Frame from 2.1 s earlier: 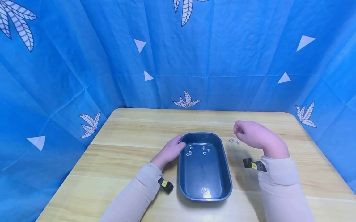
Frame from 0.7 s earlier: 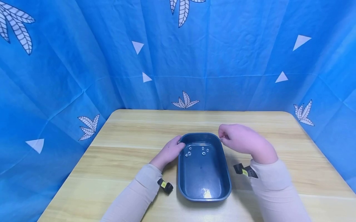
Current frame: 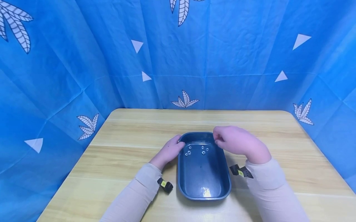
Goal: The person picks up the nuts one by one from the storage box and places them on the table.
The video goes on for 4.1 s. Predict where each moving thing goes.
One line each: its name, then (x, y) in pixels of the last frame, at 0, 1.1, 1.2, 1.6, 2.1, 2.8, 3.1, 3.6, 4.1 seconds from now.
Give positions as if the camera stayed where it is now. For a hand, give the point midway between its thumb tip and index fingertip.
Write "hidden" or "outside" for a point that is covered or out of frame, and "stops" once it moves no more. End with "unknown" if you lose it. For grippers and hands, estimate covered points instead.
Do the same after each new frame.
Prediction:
right hand: (215, 141) (204, 149) (203, 150) (199, 152) (198, 154) (199, 155) (198, 155) (198, 155) (201, 157)

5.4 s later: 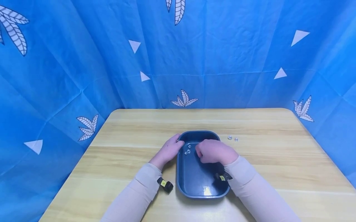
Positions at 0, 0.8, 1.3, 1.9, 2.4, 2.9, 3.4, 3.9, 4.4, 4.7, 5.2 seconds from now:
right hand: (201, 158) (196, 153) (197, 153) (199, 154) (199, 156) (202, 157) (198, 153) (206, 146) (218, 137) (221, 135) (221, 138)

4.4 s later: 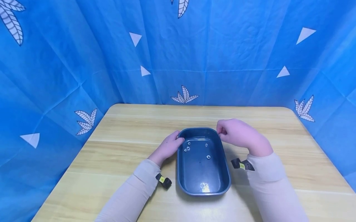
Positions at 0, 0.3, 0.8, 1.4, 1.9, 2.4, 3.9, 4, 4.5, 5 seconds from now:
right hand: (219, 135) (221, 133) (221, 136) (223, 136) (224, 133) (220, 133) (198, 157) (199, 158) (202, 158) (202, 157)

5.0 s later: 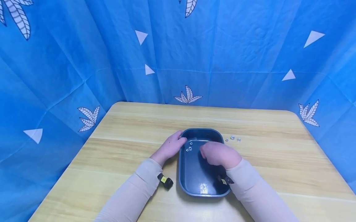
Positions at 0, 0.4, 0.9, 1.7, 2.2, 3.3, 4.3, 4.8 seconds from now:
right hand: (205, 158) (206, 159) (206, 160) (203, 157) (203, 157) (208, 154) (217, 147) (224, 144)

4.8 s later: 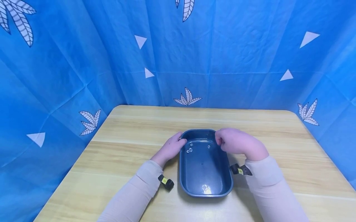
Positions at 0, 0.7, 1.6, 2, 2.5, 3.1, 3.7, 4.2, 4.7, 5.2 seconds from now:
right hand: (223, 145) (233, 140) (229, 143) (231, 142) (231, 140) (223, 141) (220, 142) (218, 142) (213, 144) (200, 151)

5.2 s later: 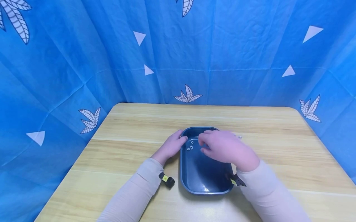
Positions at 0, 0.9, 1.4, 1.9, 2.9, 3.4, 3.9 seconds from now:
right hand: (200, 149) (189, 156) (189, 155) (190, 155) (193, 155) (201, 158) (199, 157)

